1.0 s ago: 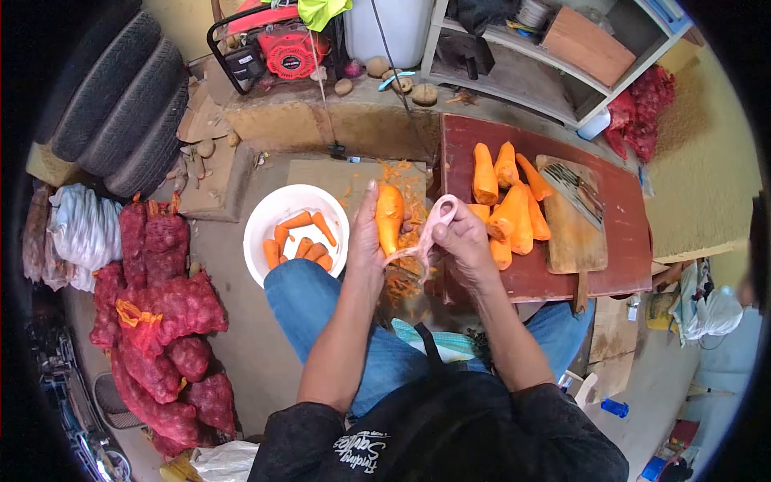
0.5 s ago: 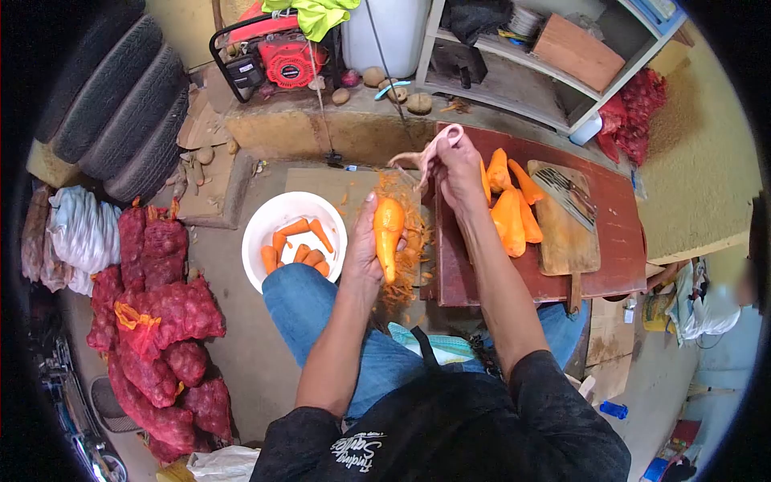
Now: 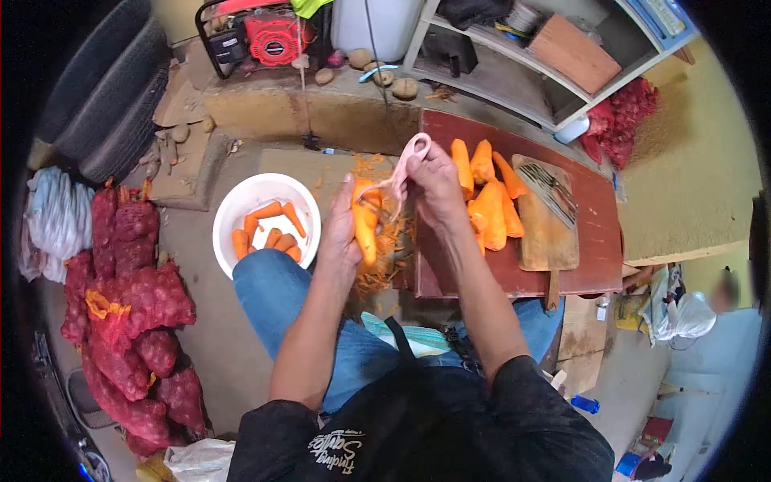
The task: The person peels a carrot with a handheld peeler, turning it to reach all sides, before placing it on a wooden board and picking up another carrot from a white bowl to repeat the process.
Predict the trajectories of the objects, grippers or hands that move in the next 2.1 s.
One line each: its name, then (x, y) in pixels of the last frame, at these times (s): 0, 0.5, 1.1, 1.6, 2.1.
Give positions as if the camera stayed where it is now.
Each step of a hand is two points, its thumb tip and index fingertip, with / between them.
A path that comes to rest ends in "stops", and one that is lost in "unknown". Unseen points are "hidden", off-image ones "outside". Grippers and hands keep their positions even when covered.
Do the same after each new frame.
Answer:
pink handheld peeler: (401, 172) (393, 159) (418, 164) (416, 161) (417, 170)
right hand: (414, 157)/(410, 154) (406, 136)/(401, 139) (435, 141)/(427, 140) (431, 144)/(429, 142) (434, 153)/(428, 144)

